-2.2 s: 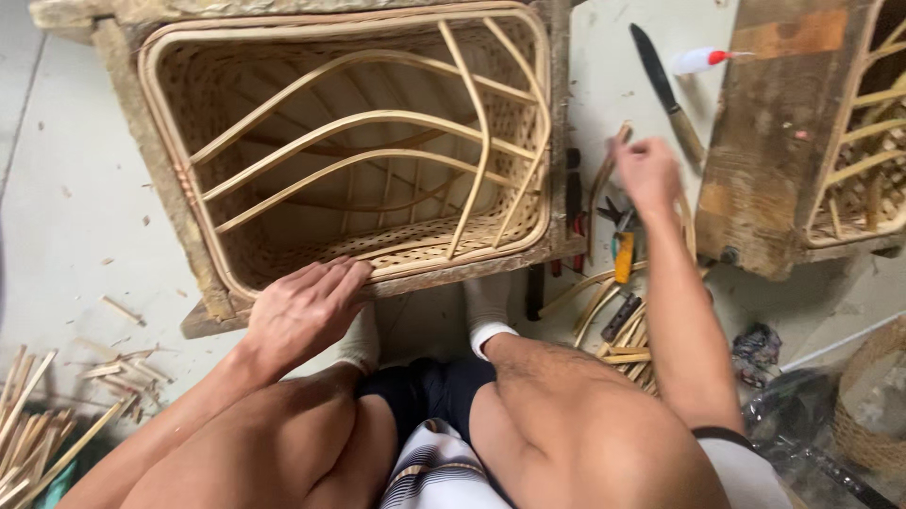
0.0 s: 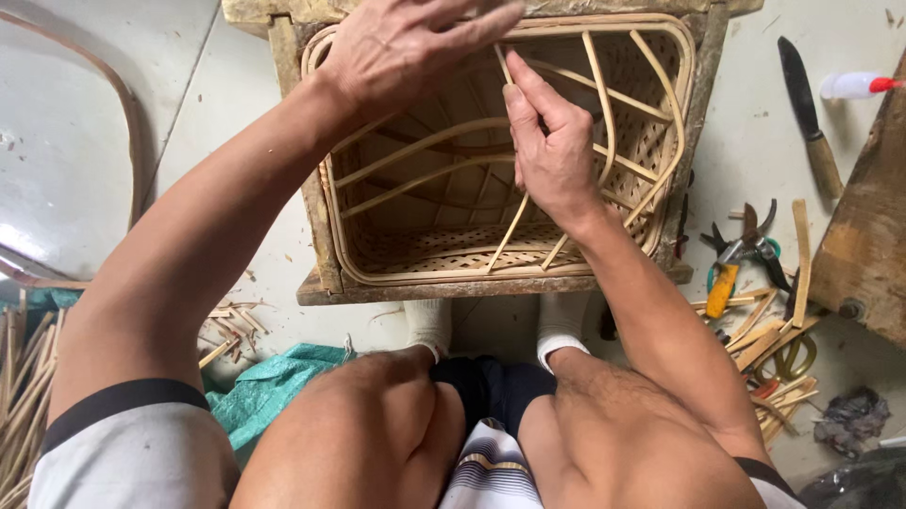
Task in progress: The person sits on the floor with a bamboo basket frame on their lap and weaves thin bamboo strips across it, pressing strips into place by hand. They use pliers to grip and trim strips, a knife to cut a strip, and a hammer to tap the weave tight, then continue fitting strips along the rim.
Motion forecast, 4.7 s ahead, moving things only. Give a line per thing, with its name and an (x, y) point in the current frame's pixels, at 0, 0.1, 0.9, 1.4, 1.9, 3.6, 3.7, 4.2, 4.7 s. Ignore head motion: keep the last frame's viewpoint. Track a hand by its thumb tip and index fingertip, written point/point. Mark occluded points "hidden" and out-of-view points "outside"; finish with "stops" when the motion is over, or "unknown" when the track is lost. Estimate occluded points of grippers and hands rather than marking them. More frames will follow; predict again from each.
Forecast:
curved bamboo strip with brown side: (527, 163) (527, 164) (506, 182) stops
left hand: (472, 54)/(515, 7) (472, 53)/(512, 14) (432, 62)/(478, 15) (397, 65)/(410, 55) (402, 63)/(413, 56) unknown
right hand: (511, 95)/(506, 52) (510, 96)/(504, 56) (765, 160)/(790, 120) (736, 282)/(750, 272) (669, 250)/(675, 238) (580, 314)/(601, 302) (667, 360)/(656, 352) (723, 423)/(721, 415) (729, 390)/(729, 381)

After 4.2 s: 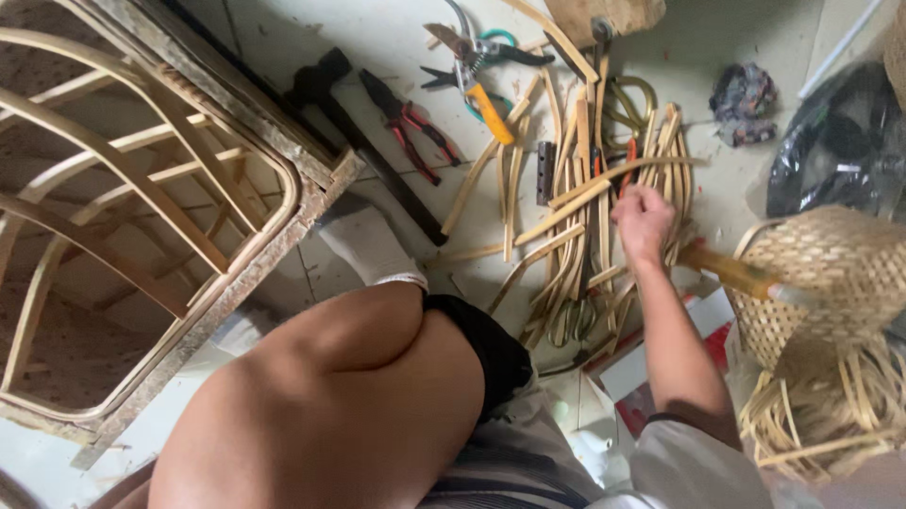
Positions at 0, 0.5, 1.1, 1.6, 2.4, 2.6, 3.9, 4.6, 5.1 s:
curved bamboo strip with brown side: (92, 243) (92, 243) (92, 243) (92, 243) (92, 243) (92, 243) outside outside outside
right hand: (619, 191)/(614, 186) (579, 165)/(578, 156) outside outside outside outside outside outside outside

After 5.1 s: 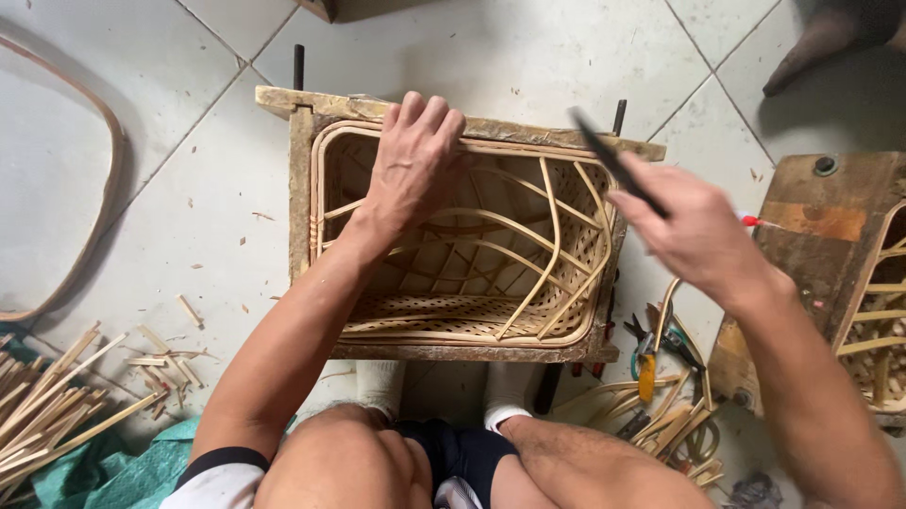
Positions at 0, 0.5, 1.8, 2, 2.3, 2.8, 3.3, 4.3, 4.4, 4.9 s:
black-bladed knife: (644, 191) (613, 141) (760, 208) (664, 261) (643, 252) stops
curved bamboo strip with brown side: (668, 294) (668, 294) (668, 294) (668, 294) (668, 294) (668, 294) (711, 285) (520, 261) (520, 257) (526, 260)
left hand: (466, 157)/(450, 128) (448, 133)/(452, 123) (451, 164)/(403, 121) (458, 216)/(444, 151) (402, 354)/(425, 310) (405, 363)/(408, 335) (411, 365)/(427, 325) (423, 352)/(436, 321) (423, 352)/(435, 322) (424, 350)/(434, 328)
right hand: (618, 195)/(611, 158) (559, 137)/(577, 149) (750, 235)/(752, 200) (642, 242)/(666, 213) (637, 225)/(669, 194) (666, 328)/(675, 312) (707, 250)/(707, 254) (524, 203)/(532, 175) (525, 202)/(531, 170) (541, 204)/(549, 171)

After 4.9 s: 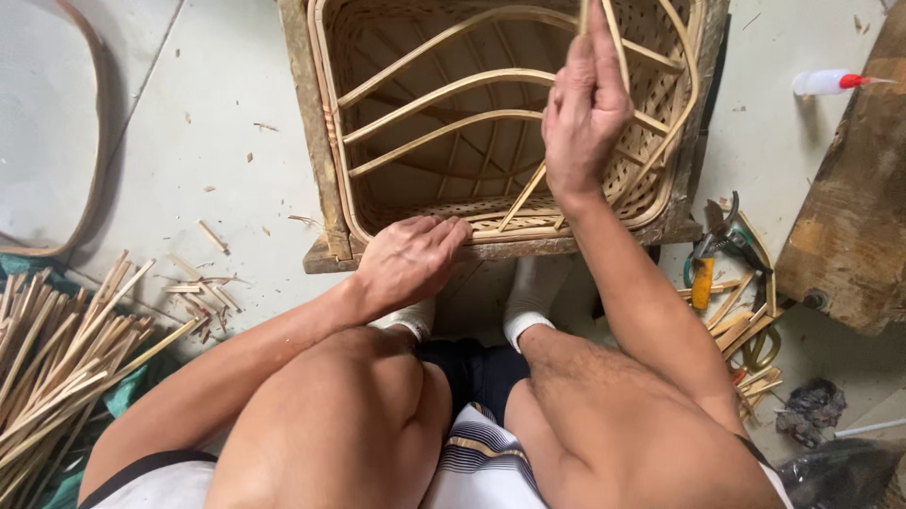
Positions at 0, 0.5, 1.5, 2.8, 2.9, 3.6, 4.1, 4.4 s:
curved bamboo strip with brown side: (563, 127) (536, 104) (532, 134) (548, 116) stops
curved bamboo strip: (766, 259) (766, 259) (766, 259) (836, 233) (796, 221) (509, 131) (494, 118) (495, 126)
left hand: (449, 256)/(458, 231) (477, 230)/(482, 188) (447, 43)/outside (411, 269)/(418, 229) (417, 269)/(423, 230) (420, 267)/(426, 234) (430, 32)/outside (417, 27)/outside
right hand: (581, 57)/(592, 9) (526, 58)/(531, 11) (505, 85)/(504, 45) (868, 170)/(860, 160) (852, 130)/(852, 110) (508, 44)/outside (474, 47)/(475, 0) (467, 42)/outside

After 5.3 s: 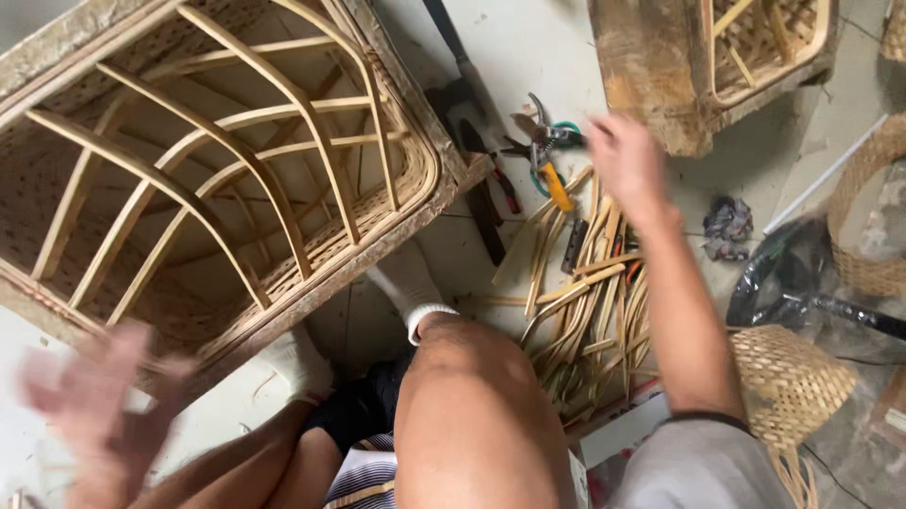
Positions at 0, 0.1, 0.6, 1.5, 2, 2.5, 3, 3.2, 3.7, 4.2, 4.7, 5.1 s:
curved bamboo strip: (596, 198) (596, 198) (638, 182) (130, 213) (132, 191) (104, 186) (622, 199) (571, 217) (571, 217) hidden hidden hidden
curved bamboo strip: (541, 257) (541, 257) (541, 257) (541, 257) (541, 257) (541, 257) (541, 257) (541, 257) (531, 261) (550, 179) (118, 206) (136, 205)
left hand: (192, 354)/(152, 317) (242, 378)/(207, 341) (234, 354)/(211, 323) (248, 325)/(213, 307) (153, 294)/(102, 271) outside outside outside outside (230, 316)/(180, 286) (251, 329)/(215, 310) (246, 325)/(212, 310)
right hand: (582, 135)/(581, 127) (603, 151)/(599, 151) (639, 151)/(645, 147) (69, 133)/(23, 81) (75, 141)/(31, 93) (78, 158)/(32, 92) (622, 145)/(624, 120) (582, 185)/(579, 204) (536, 239)/(534, 245) (556, 118)/(541, 95) (86, 102)/(40, 65) (91, 103)/(63, 56)

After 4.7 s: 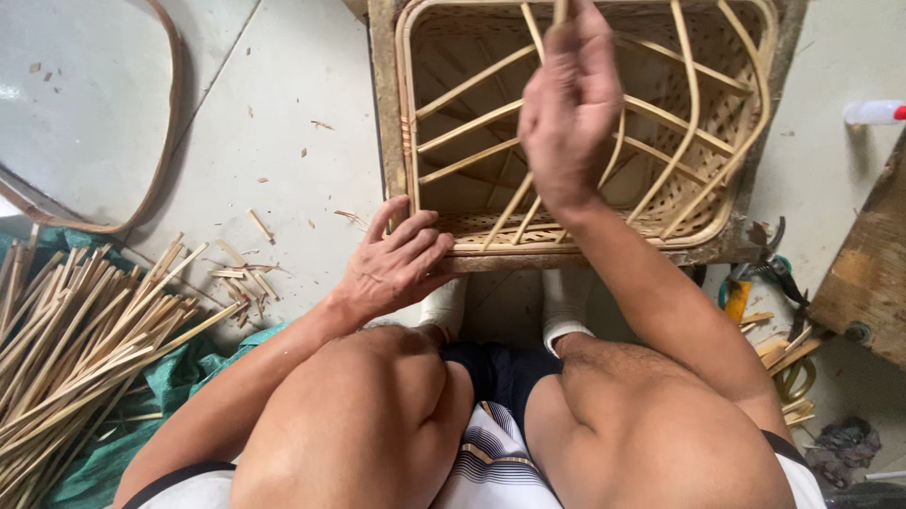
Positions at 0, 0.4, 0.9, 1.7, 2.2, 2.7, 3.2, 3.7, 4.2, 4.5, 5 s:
curved bamboo strip: (545, 141) (515, 138) (507, 121) (497, 124) (484, 131) (483, 119) (495, 130) (488, 124) (493, 122) (495, 117) (516, 135)
left hand: (453, 269)/(447, 237) (455, 264)/(448, 237) (449, 219)/(452, 185) (429, 36)/outside (415, 203)/(424, 186) (452, 251)/(448, 240) (449, 252)/(444, 244) (440, 253)/(435, 246) (449, 253)/(441, 247) (449, 250)/(441, 243) (440, 270)/(460, 243)
right hand: (562, 49)/(555, 5) (530, 43)/outside (496, 46)/outside (472, 56)/(475, 13) (482, 100)/(491, 35) (485, 128)/(494, 48) (481, 211)/(481, 179) (456, 241)/(469, 237) (464, 249)/(464, 234) (468, 245)/(473, 234) (600, 212)/(609, 190)

